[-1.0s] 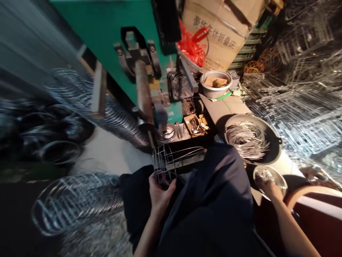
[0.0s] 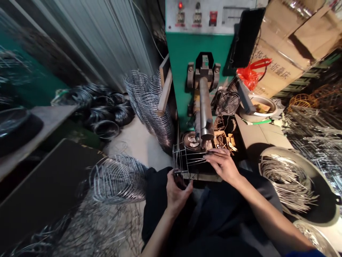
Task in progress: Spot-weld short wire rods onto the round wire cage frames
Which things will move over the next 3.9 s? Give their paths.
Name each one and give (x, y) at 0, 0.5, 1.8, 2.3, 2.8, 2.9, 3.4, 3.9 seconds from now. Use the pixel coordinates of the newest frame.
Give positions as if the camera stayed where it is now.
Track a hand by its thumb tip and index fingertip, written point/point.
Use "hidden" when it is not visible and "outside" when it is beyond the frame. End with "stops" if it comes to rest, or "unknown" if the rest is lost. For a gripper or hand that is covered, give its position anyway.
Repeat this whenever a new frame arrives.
round wire cage frame: (189, 160) (187, 156) (227, 222) (207, 202) (201, 195) (198, 189) (193, 173) (193, 166)
left hand: (190, 180)/(178, 170) (189, 175)/(177, 165) (198, 224)/(194, 210) (199, 212)/(200, 210) (196, 195)/(187, 183) (195, 186)/(190, 176) (181, 165)/(181, 167) (178, 158)/(179, 156)
right hand: (209, 161)/(204, 159) (206, 154)/(201, 153) (301, 238)/(307, 246) unknown

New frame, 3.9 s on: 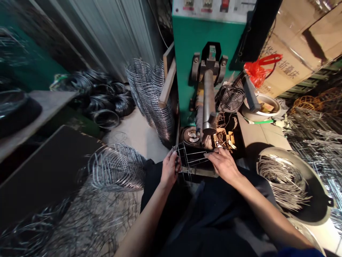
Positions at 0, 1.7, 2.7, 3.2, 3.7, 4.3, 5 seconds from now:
round wire cage frame: (191, 161) (190, 149) hidden hidden hidden hidden hidden
round wire cage frame: hidden hidden hidden hidden hidden (195, 164) (198, 153)
short wire rod: hidden hidden hidden hidden (310, 180) (251, 152) (214, 149)
left hand: (178, 151)/(179, 150) (175, 135)/(174, 139) unknown
right hand: (212, 159)/(203, 156) (209, 142)/(207, 144) unknown

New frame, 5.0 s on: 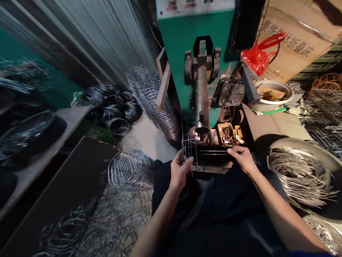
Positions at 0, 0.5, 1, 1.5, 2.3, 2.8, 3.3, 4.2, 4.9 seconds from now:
round wire cage frame: (199, 153) (202, 153) (203, 150) (203, 146) (206, 147) (204, 149) (201, 155) (201, 154) (202, 151)
short wire rod: hidden hidden hidden hidden hidden hidden (295, 137) (207, 146) (208, 143)
left hand: (193, 159)/(186, 149) (195, 155)/(188, 146) (195, 151)/(188, 142) (197, 145)/(190, 138) (203, 151)/(196, 142) (203, 158)/(193, 147) (196, 169)/(188, 155) (194, 167)/(185, 154) (198, 161)/(189, 149)
right hand: (228, 150)/(240, 157) (226, 148)/(238, 154) (225, 144)/(237, 149) (226, 139)/(238, 145) (264, 149)/(268, 152) (287, 163)/(290, 168) (315, 150)/(310, 154) (217, 147)/(230, 153) (219, 141)/(231, 147)

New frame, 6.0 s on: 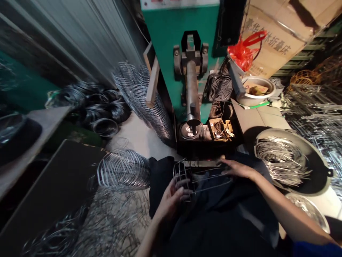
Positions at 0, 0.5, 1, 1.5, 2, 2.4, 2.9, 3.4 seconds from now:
round wire cage frame: (198, 180) (197, 154) (196, 142) (196, 140) (198, 142) (196, 139) stops
left hand: (181, 186)/(180, 171) (187, 155)/(182, 147) (187, 142)/(182, 137) (187, 136)/(185, 132) (189, 147)/(184, 140) (187, 144)/(182, 137) (188, 140)/(182, 134) (188, 139)/(183, 133)
right hand: (221, 172)/(217, 165) (217, 143)/(225, 147) (212, 132)/(222, 135) (211, 128)/(221, 131) (218, 134)/(223, 140) (210, 132)/(217, 137) (208, 129)/(216, 134) (209, 129)/(215, 133)

